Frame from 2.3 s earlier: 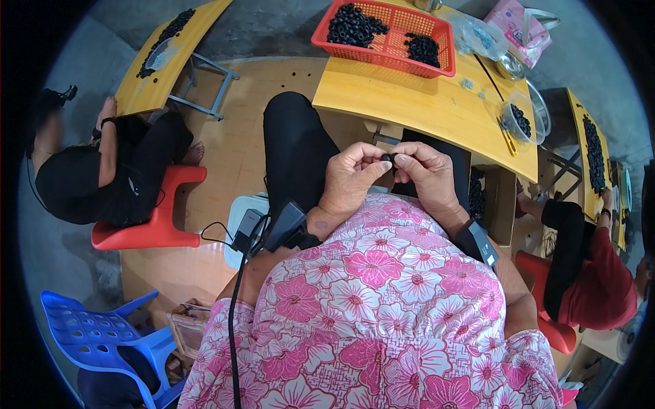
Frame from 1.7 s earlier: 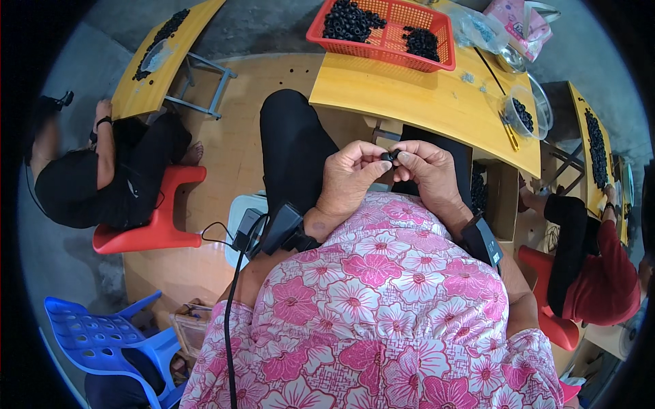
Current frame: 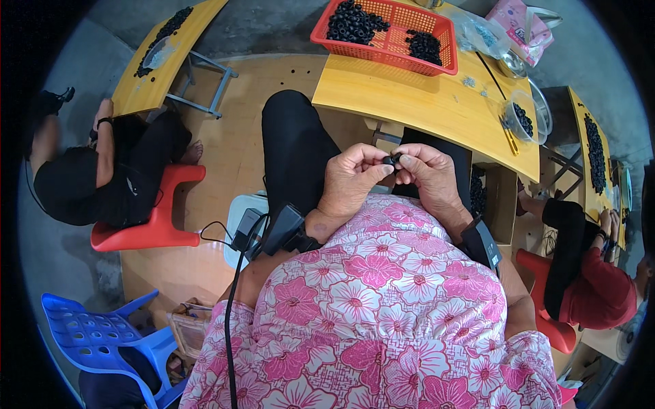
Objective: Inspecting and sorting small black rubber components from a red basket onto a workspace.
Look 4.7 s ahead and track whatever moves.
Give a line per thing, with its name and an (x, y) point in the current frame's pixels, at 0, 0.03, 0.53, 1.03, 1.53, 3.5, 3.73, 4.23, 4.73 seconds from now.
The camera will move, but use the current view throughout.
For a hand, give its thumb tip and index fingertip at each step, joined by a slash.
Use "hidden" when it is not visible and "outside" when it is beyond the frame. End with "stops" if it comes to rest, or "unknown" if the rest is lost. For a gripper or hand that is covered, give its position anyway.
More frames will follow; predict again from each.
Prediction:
left hand: (388, 169)/(387, 156) (388, 169)/(387, 156) (387, 168)/(386, 157) (387, 166)/(387, 157) (387, 167)/(387, 155) (396, 168)/(401, 148) (394, 169)/(398, 148) (389, 170)/(391, 159) (399, 167)/(400, 149)
right hand: (403, 158)/(396, 151) (402, 158)/(395, 151) (400, 159)/(392, 153) (400, 157)/(391, 152) (403, 154)/(389, 164) (398, 164)/(389, 161) (405, 163)/(392, 164) (401, 157)/(389, 169) (397, 166)/(384, 170)

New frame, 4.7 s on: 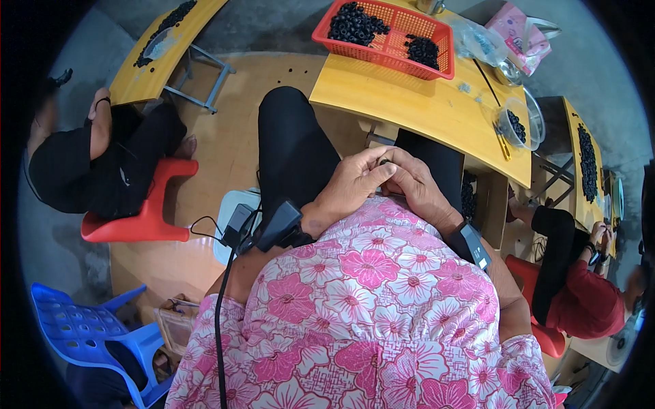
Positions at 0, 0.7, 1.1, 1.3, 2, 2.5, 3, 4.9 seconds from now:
small black rubber cap: (384, 163) (383, 164) (386, 159) (401, 154) hidden hidden hidden hidden
left hand: (393, 166)/(393, 149) (391, 167)/(395, 153) (391, 163)/(397, 151) (381, 151)/(388, 142) (374, 168)/(381, 159) (369, 168)/(376, 161) (369, 166)/(377, 162) unknown
right hand: (390, 164)/(377, 168) (389, 166)/(377, 169) (390, 161)/(380, 166) (415, 146)/(392, 159) (527, 127)/(530, 133) (484, 77)/(481, 68) (400, 42)/(388, 23) (406, 64)/(399, 56)

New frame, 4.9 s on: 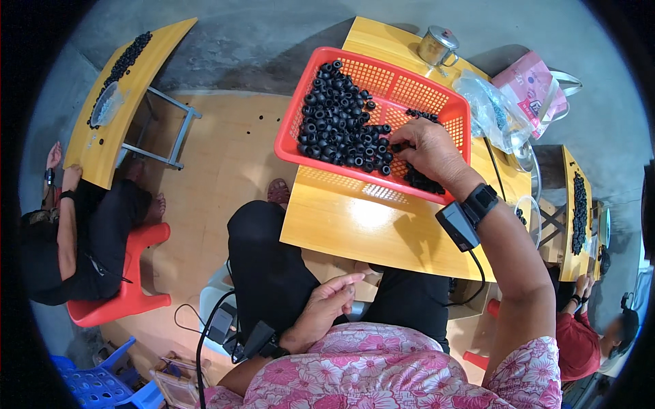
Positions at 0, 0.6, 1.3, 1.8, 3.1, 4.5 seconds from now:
small black rubber cap: (396, 147) (422, 228) (392, 316) (377, 309) (366, 304) (368, 307)
right hand: (403, 154)/(394, 142) (426, 234)/(418, 214) (402, 319)/(392, 308) (399, 298)/(397, 289) (447, 233)/(447, 233) (374, 308)/(373, 299)

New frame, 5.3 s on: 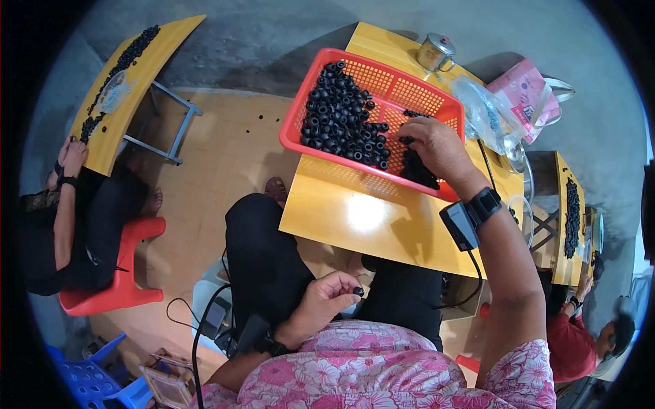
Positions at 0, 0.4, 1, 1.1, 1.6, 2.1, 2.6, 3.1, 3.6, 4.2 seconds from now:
small black rubber cap: (358, 291) (360, 290) (352, 289) (350, 289) (373, 327) (379, 338) (373, 320) stops
small black insert piece: hidden hidden (426, 161) (430, 190) (386, 308) (387, 314) (388, 321) stops
left hand: (356, 298)/(358, 288) (356, 298)/(358, 288) (350, 294)/(352, 287) (349, 295)/(350, 288) (371, 334)/(370, 321) (378, 345)/(382, 337) (370, 328)/(371, 313) (374, 333)/(373, 320) (377, 337)/(374, 323) (375, 331)/(371, 320)
right hand: (414, 144)/(404, 133) (408, 143)/(399, 135) (429, 169)/(426, 161) (431, 200)/(431, 190) (390, 310)/(384, 306) (387, 328)/(380, 321) (399, 322)/(392, 314) (398, 323)/(390, 314) (396, 324)/(388, 314) (391, 324)/(386, 318)

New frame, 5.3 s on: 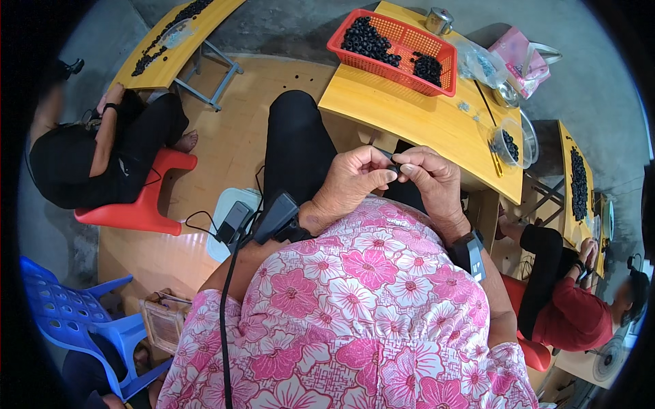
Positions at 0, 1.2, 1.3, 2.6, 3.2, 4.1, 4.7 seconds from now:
small black rubber cap: (393, 169) (389, 166) (389, 166) (389, 169) (387, 168) (385, 168) (498, 136)
left hand: (392, 174)/(389, 170) (390, 170)/(388, 166) (389, 170)/(387, 166) (386, 177)/(386, 165) (385, 176)/(387, 166) (391, 178)/(393, 151) (377, 179)/(384, 159)
right hand: (403, 169)/(397, 159) (404, 167)/(396, 156) (403, 166)/(396, 157) (403, 165)/(386, 173) (401, 163)/(386, 171) (389, 174)/(381, 172) (491, 139)/(493, 133)

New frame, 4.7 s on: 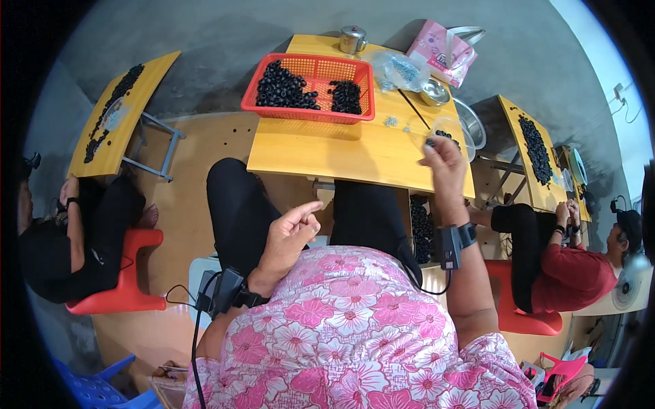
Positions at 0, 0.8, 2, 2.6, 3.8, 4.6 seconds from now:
small black rubber cap: hidden hidden (344, 133) (330, 198) (323, 210) (323, 201)
left hand: (316, 226)/(319, 204) (331, 214)/(337, 200) (323, 202)/(327, 189) (328, 205)/(330, 190) (322, 216)/(323, 211) (322, 208)/(322, 201)
right hand: (423, 149)/(424, 141) (369, 105)/(364, 98) (349, 134)/(341, 128) (340, 192)/(327, 197) (416, 146)/(417, 149) (376, 170)/(372, 166)

